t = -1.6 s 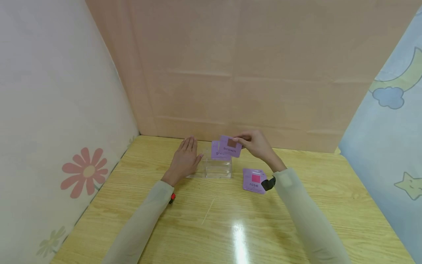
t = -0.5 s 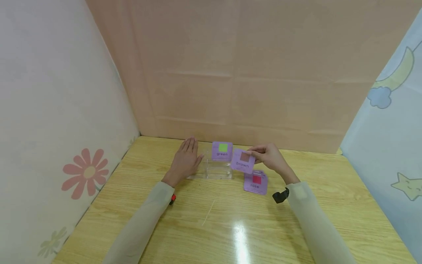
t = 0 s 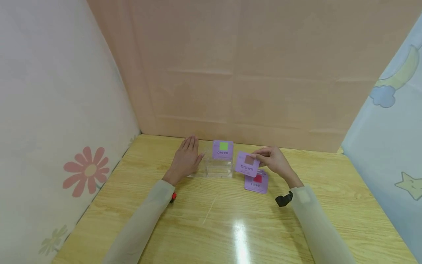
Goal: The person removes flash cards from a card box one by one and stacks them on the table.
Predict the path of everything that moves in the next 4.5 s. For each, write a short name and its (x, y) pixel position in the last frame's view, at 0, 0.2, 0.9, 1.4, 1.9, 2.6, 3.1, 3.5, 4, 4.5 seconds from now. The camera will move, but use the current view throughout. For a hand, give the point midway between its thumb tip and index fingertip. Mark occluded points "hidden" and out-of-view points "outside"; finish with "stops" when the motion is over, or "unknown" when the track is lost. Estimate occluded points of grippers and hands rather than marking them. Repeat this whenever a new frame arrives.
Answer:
purple flash card labeled "brown": (248, 164) (249, 167) (253, 174) (255, 176) (255, 178) stops
right hand: (256, 157) (257, 160) (262, 166) (263, 168) (263, 171) (263, 173) (263, 174) (263, 173) (264, 171) (261, 166)

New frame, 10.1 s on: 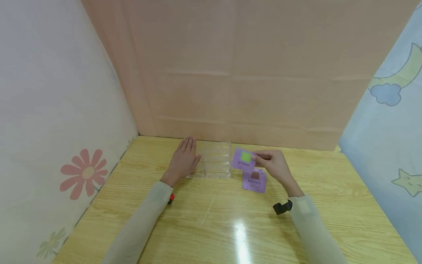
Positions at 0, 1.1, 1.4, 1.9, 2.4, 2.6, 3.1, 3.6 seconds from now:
purple flash card labeled "green": (244, 161) (252, 175) (254, 177) stops
right hand: (257, 156) (263, 170) (264, 171) (264, 174) stops

